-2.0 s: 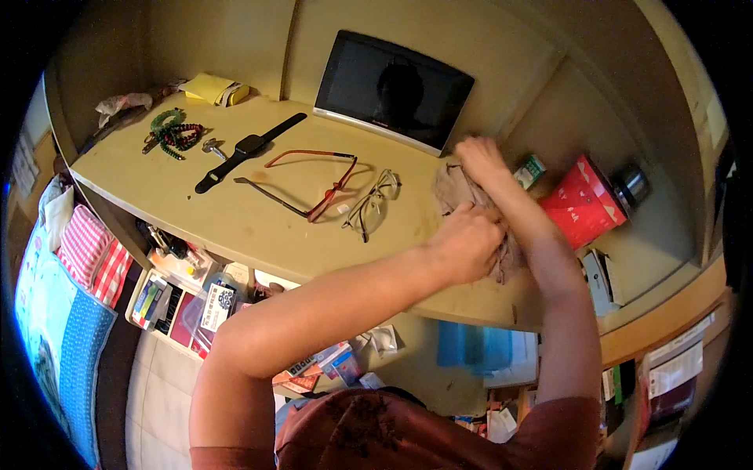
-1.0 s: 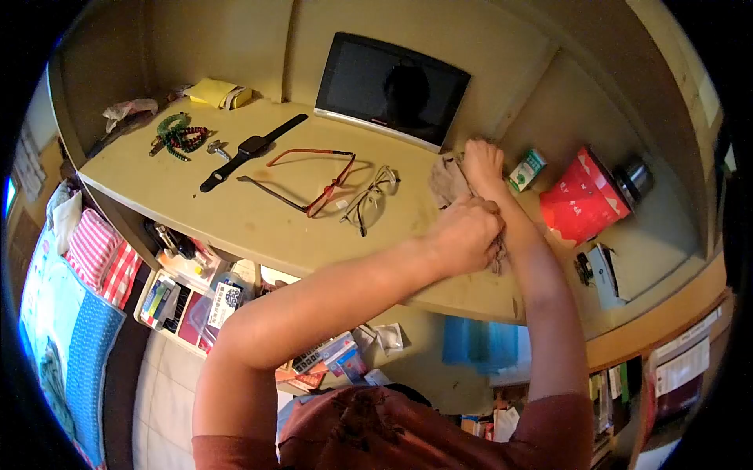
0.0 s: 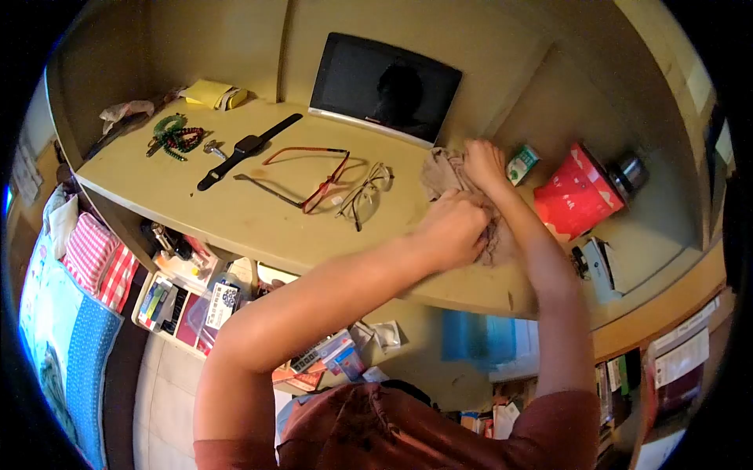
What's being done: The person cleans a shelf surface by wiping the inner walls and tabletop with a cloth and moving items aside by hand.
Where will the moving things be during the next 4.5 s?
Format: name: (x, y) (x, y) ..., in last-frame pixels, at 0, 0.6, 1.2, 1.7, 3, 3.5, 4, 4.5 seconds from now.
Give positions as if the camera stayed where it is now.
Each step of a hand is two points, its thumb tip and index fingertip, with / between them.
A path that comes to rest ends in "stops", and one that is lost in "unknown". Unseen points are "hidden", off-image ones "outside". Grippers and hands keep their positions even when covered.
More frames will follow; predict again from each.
beige cleaning cloth: (459, 187) (476, 200) (462, 193) (487, 206) (472, 193) (472, 198) stops
left hand: (481, 239)/(481, 221) (481, 245)/(465, 223) (479, 245)/(468, 229) (484, 249)/(480, 241) (476, 242)/(473, 230) (479, 240)/(472, 213) (479, 241)/(469, 217) (474, 238)/(466, 216)
right hand: (471, 155)/(467, 153) (476, 158)/(475, 156) (462, 149)/(462, 148) (495, 174)/(488, 163) (467, 149)/(463, 145) (457, 146)/(459, 149) stops

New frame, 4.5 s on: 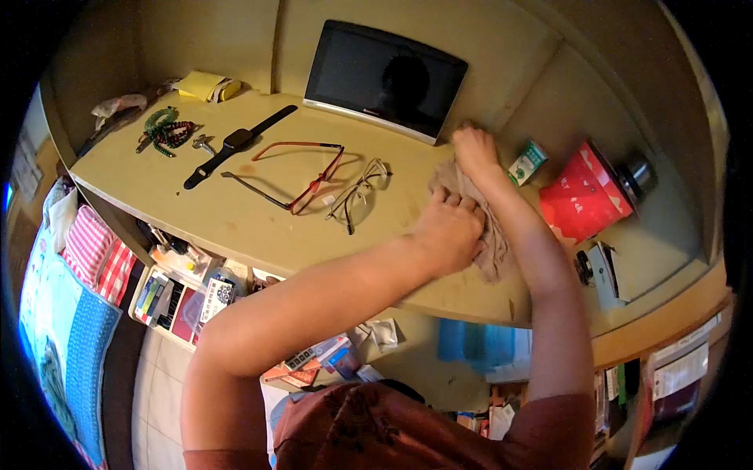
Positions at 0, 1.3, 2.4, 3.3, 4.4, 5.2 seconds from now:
beige cleaning cloth: (475, 200) (481, 206) (507, 225) (478, 208) (456, 191) (459, 192)
left hand: (476, 242)/(468, 218) (482, 253)/(477, 239) (484, 252)/(483, 235) (494, 264)/(485, 255) stops
right hand: (459, 139)/(461, 142) (470, 148)/(470, 143) (564, 215)/(566, 215) (466, 166)/(466, 158) (447, 147)/(442, 139) (447, 155)/(447, 146)

